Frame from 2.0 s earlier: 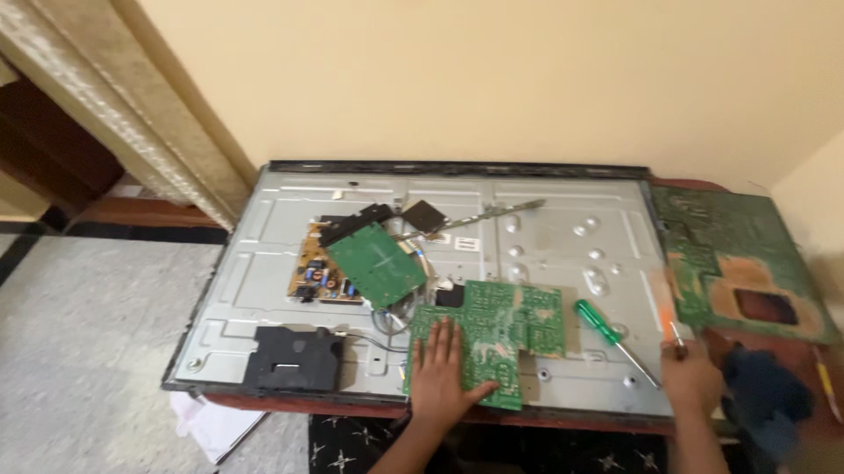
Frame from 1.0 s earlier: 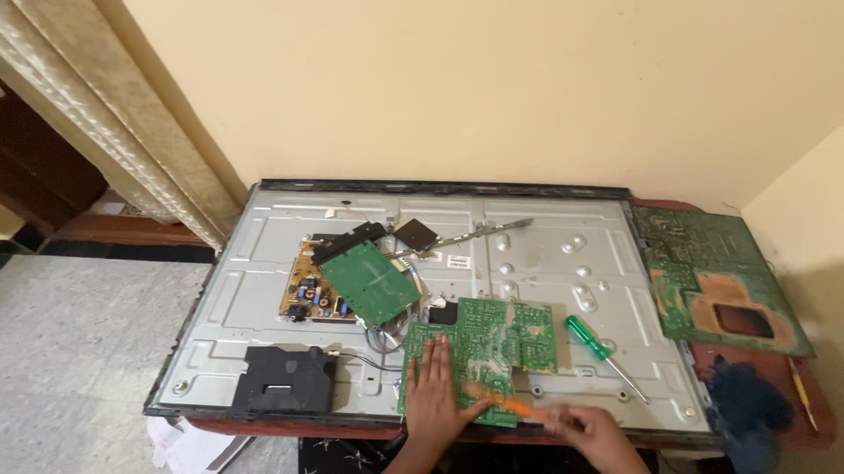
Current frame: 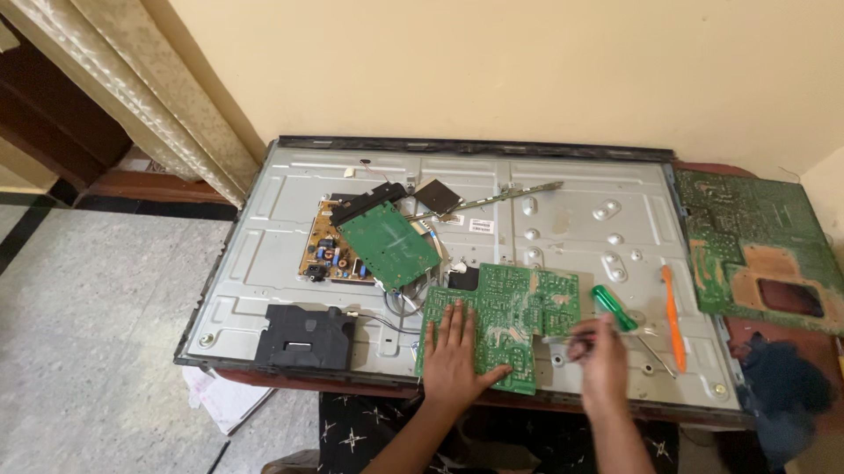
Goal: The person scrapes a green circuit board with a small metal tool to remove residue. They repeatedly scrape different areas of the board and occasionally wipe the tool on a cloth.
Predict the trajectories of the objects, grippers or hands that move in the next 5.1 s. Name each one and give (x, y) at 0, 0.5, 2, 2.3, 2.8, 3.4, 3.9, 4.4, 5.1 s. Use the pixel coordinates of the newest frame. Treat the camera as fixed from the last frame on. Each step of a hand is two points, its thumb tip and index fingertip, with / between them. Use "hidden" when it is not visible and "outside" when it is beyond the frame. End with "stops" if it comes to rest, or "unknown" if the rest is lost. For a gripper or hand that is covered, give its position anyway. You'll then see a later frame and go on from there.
small metal scraper with a dark red handle: (582, 342) (567, 361) (530, 378) (522, 385) stops
right hand: (609, 318)/(581, 330) (537, 351)/(539, 348) (511, 366)/(517, 359) (506, 376)/(512, 368) (509, 375)/(514, 369) stops

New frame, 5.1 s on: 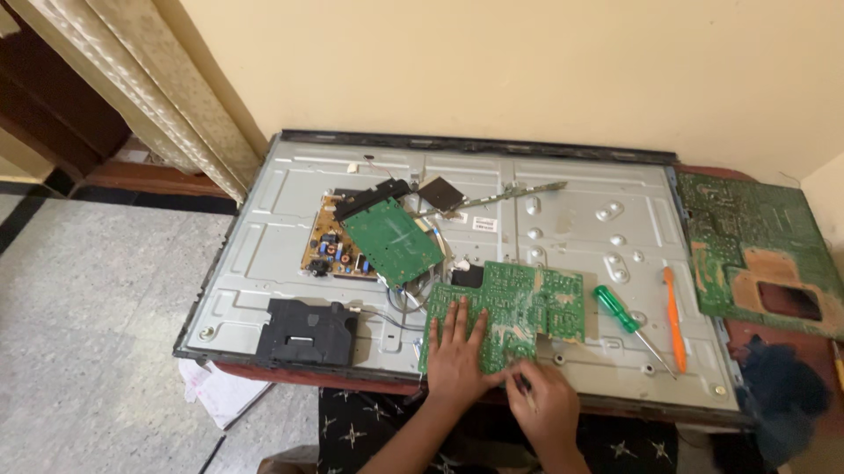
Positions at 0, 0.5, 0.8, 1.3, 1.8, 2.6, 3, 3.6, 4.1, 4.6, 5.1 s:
small metal scraper with a dark red handle: (522, 384) (521, 391) (522, 394) (522, 383) (521, 397) (534, 377) (543, 362) (530, 382) (535, 379) (529, 381) (542, 370)
right hand: (508, 377)/(511, 375) (505, 372)/(511, 368) (507, 377)/(511, 373) (508, 385)/(514, 382) (506, 377)/(510, 372) (519, 373)/(520, 366) (522, 358)/(521, 348) (510, 376)/(514, 370) (515, 367)/(518, 360) stops

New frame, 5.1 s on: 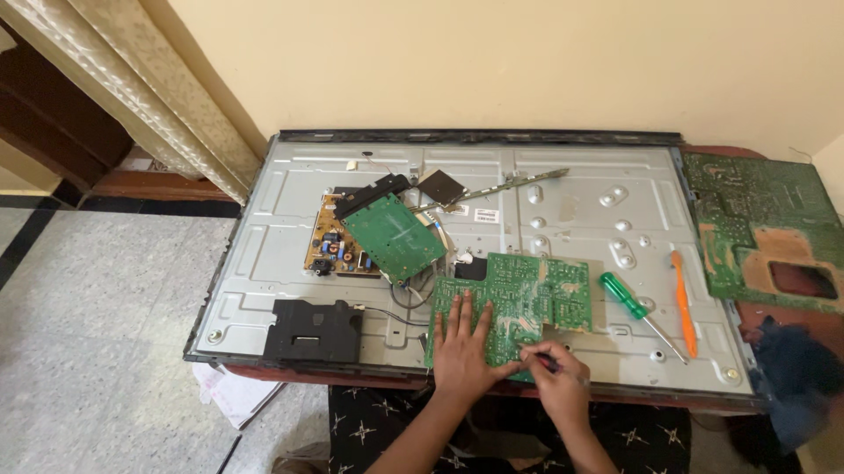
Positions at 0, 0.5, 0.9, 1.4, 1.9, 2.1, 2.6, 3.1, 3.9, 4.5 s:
orange toothbrush: (683, 304) (683, 304) (683, 304) (681, 305) (558, 359) (568, 347) (552, 328) (693, 310) (701, 326) (701, 326)
small metal scraper with a dark red handle: (550, 362) (550, 366) (605, 350) (697, 321) hidden hidden hidden hidden (584, 350) (563, 345)
right hand: (524, 357)/(525, 356) (527, 355)/(529, 352) (598, 343)/(587, 340) (677, 319)/(698, 317) (569, 378)/(567, 360) (570, 369)/(567, 355) (561, 349)/(558, 337) (697, 330)/(705, 316) (561, 342)/(559, 331) (543, 340)/(545, 335)

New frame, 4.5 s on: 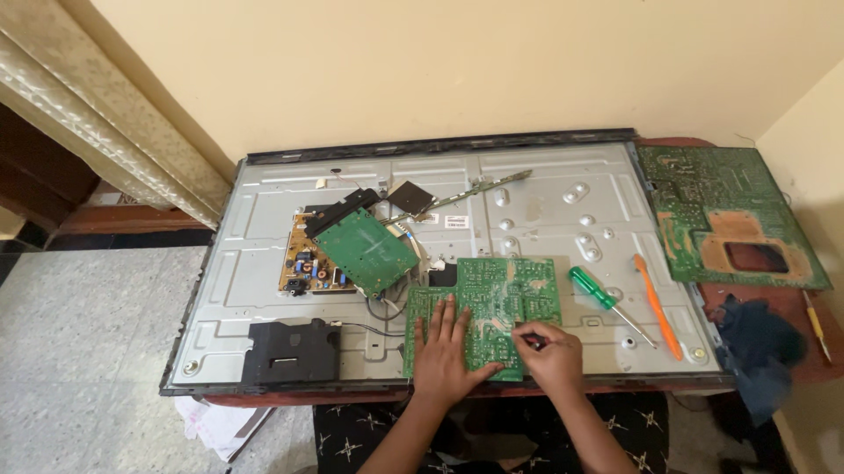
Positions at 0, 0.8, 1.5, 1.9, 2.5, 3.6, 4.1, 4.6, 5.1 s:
orange toothbrush: (657, 307) (657, 307) (657, 307) (657, 307) (657, 307) (657, 307) (657, 307) (657, 307) (617, 318)
small metal scraper with a dark red handle: (534, 340) (539, 355) (538, 365) (543, 369) (543, 364) (539, 370) (554, 354) (641, 316) (640, 346)
right hand: (515, 337)/(516, 332) (521, 347)/(522, 343) (519, 350)/(523, 348) (521, 351)/(525, 349) (521, 347)/(524, 345) (519, 354)/(522, 352) (528, 349)/(531, 347) (643, 313)/(631, 308) (614, 343)/(625, 346)

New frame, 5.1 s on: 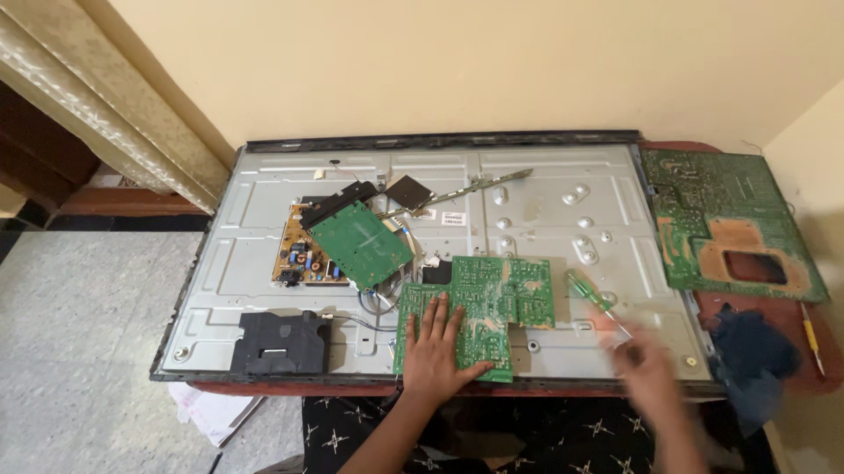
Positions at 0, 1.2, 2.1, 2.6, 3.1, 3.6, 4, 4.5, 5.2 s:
orange toothbrush: (605, 324) (659, 320) (631, 329) stops
small metal scraper with a dark red handle: (630, 352) hidden (543, 348) (512, 341) (515, 343) (510, 346) (536, 338) (499, 330) (501, 331)
right hand: (605, 347)/(616, 351) (654, 335)/(668, 332) (519, 340)/(513, 330) (488, 338)/(490, 334) (491, 336)/(491, 334) (489, 341)/(491, 339) (508, 329)/(506, 318) (478, 326)/(482, 325) (478, 328)/(481, 329)

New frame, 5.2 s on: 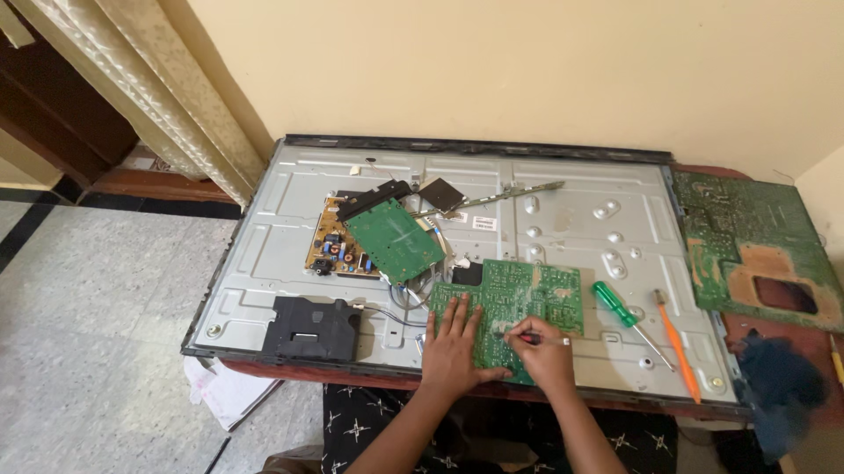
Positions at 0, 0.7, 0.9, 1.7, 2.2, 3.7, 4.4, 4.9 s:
orange toothbrush: (677, 345) (677, 345) (677, 345) (677, 345) (677, 345) (677, 345) (651, 362) (543, 368)
small metal scraper with a dark red handle: (530, 337) (532, 337) (527, 328) (526, 347) (522, 350) (665, 349) hidden hidden
right hand: (507, 332)/(510, 333) (504, 335)/(511, 334) (507, 330)/(512, 329) (506, 347)/(513, 348) (501, 343)/(509, 342) (668, 348)/(654, 337) (646, 392)/(641, 368) (565, 394)/(557, 375)

